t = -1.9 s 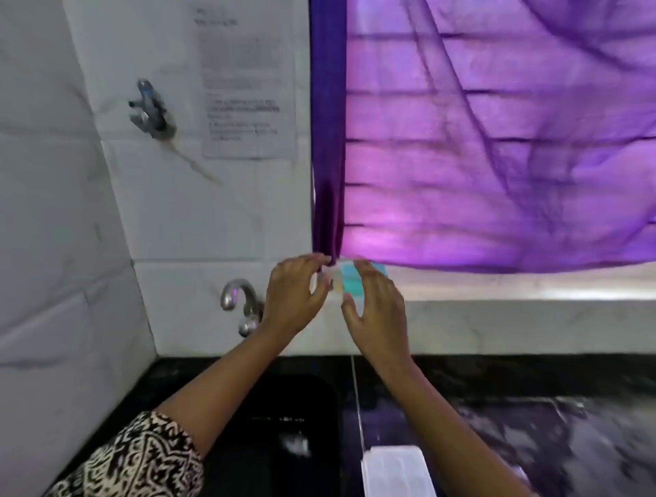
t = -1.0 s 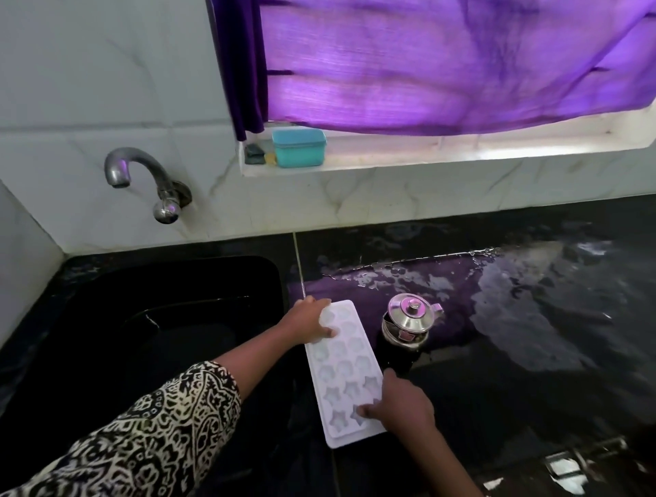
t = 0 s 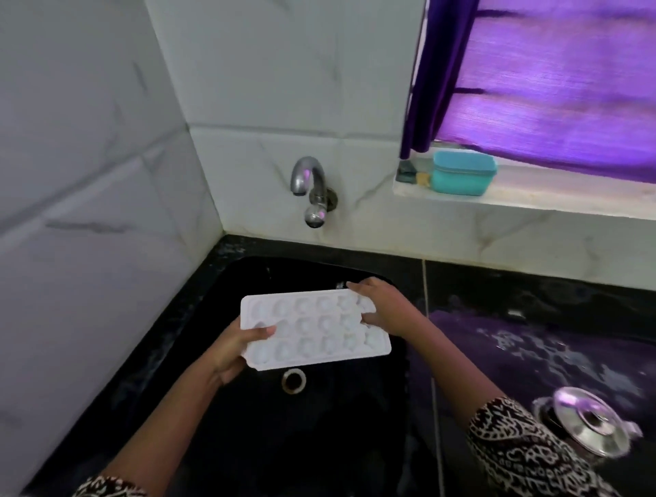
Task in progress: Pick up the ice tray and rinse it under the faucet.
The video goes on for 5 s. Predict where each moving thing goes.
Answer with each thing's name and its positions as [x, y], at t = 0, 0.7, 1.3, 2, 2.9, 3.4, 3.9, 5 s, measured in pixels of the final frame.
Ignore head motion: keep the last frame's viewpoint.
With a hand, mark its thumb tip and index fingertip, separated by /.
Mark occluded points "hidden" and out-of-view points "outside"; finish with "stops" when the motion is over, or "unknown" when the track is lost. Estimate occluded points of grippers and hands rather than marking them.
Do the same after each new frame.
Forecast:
white ice tray: [315, 329] [243, 296] [243, 310] [238, 309] [225, 317] [233, 296] [232, 301] [234, 303]
left hand: [278, 332]/[278, 313] [206, 293]/[231, 297] [202, 305]/[229, 312] [195, 305]/[222, 310] [178, 312]/[210, 317] [194, 291]/[230, 297] [189, 294]/[225, 299] [193, 297]/[228, 300]
right hand: [358, 318]/[347, 280] [312, 204]/[314, 216] [307, 205]/[313, 217] [305, 204]/[314, 215] [326, 230]/[329, 226] [288, 281]/[299, 267] [289, 288]/[301, 275] [290, 290]/[301, 277]

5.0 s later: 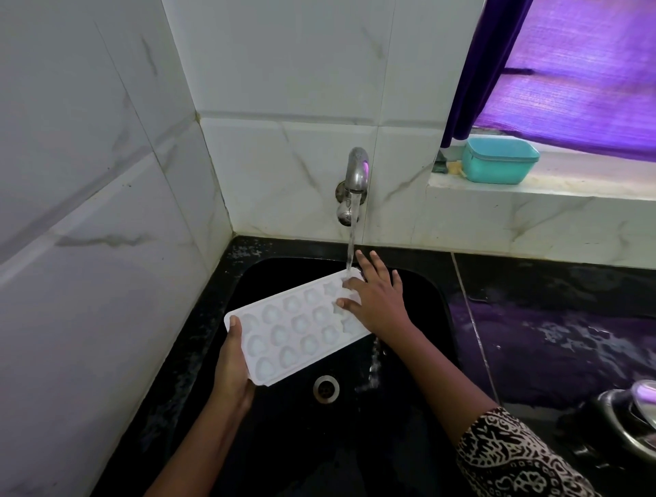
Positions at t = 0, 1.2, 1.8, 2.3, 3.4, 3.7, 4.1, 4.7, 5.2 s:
white ice tray: [303, 325] [288, 312] [286, 309] [293, 303] [294, 293] stops
left hand: [233, 316]/[268, 314] [221, 309]/[251, 309] [216, 311]/[244, 309] [224, 304]/[253, 302] [226, 294]/[252, 295] [225, 298]/[252, 298] [226, 299]/[255, 298] [228, 295]/[257, 296] [229, 293]/[258, 293]
right hand: [336, 298]/[342, 282] [331, 302]/[339, 281] [348, 205]/[344, 210] [361, 276]/[351, 270] [342, 205]/[343, 210] [366, 231]/[362, 231] [334, 289]/[341, 272] [337, 284]/[341, 265] [339, 282]/[342, 265]

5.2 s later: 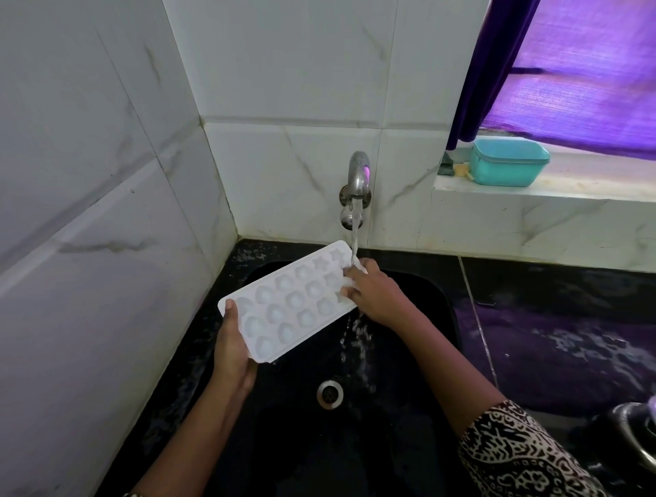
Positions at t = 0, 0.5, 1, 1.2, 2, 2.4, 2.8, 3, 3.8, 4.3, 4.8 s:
white ice tray: [297, 301] [297, 302] [294, 305] [288, 297] [292, 303] [293, 303] [294, 297] [294, 293] [295, 300] [310, 304] [322, 310]
left hand: [231, 298]/[260, 298] [228, 300]/[258, 300] [226, 307]/[255, 307] [222, 304]/[250, 302] [225, 307]/[252, 307] [225, 305]/[252, 304] [228, 298]/[254, 297] [226, 290]/[253, 289] [229, 299]/[256, 297] [248, 303]/[273, 301] [256, 306]/[284, 306]
right hand: [341, 288]/[345, 269] [342, 288]/[344, 270] [339, 287]/[342, 267] [343, 285]/[349, 270] [333, 304]/[347, 282] [332, 304]/[346, 283] [333, 300]/[347, 280] [335, 299]/[348, 282] [338, 302]/[350, 286] [358, 289]/[359, 276] [329, 287]/[337, 271]

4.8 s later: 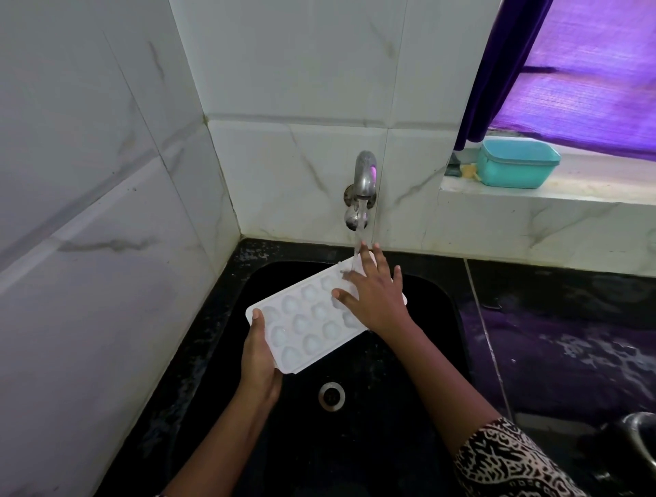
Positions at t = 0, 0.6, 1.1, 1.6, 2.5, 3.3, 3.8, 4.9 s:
right hand: [333, 288]/[341, 273] [336, 295]/[347, 280] [336, 296]/[345, 279] [338, 297]/[348, 284] [348, 286]/[352, 276] [345, 298]/[351, 278] [345, 302]/[349, 282] [344, 303]/[344, 283]

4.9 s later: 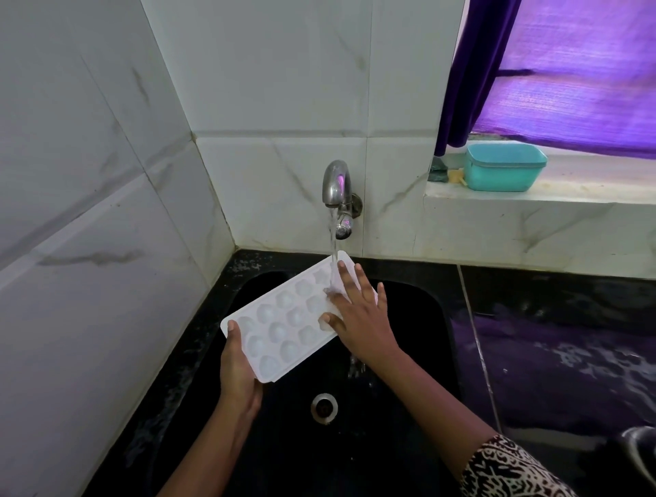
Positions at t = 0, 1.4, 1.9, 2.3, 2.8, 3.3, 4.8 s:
white ice tray: [299, 316] [293, 307] [293, 309] [297, 311] [299, 315] [309, 311] [329, 325]
left hand: [233, 318]/[261, 316] [227, 311]/[253, 311] [228, 313]/[255, 310] [232, 313]/[260, 311] [237, 319]/[264, 316] [243, 315]/[272, 310] [268, 321]/[294, 321]
right hand: [324, 312]/[326, 292] [319, 315]/[328, 297] [320, 317]/[329, 302] [322, 319]/[334, 305] [325, 321]/[338, 308] [326, 321]/[332, 292] [320, 314]/[331, 297]

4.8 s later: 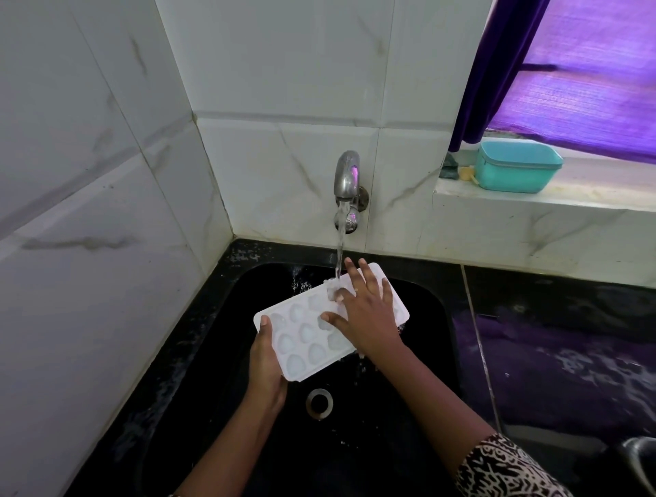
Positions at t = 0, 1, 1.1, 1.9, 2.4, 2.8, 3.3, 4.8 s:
white ice tray: [331, 322] [329, 326] [328, 326] [329, 338] [330, 323] [323, 309] [321, 310] [320, 314]
left hand: [268, 316]/[294, 316] [266, 321]/[294, 319] [265, 320]/[293, 319] [262, 332]/[293, 331] [266, 322]/[296, 322] [261, 308]/[288, 307] stops
right hand: [322, 311]/[334, 293] [317, 316]/[329, 299] [317, 316]/[325, 297] [313, 328]/[327, 312] [324, 318]/[338, 308] [324, 314]/[327, 300] [324, 317]/[331, 299] [319, 324]/[326, 306]

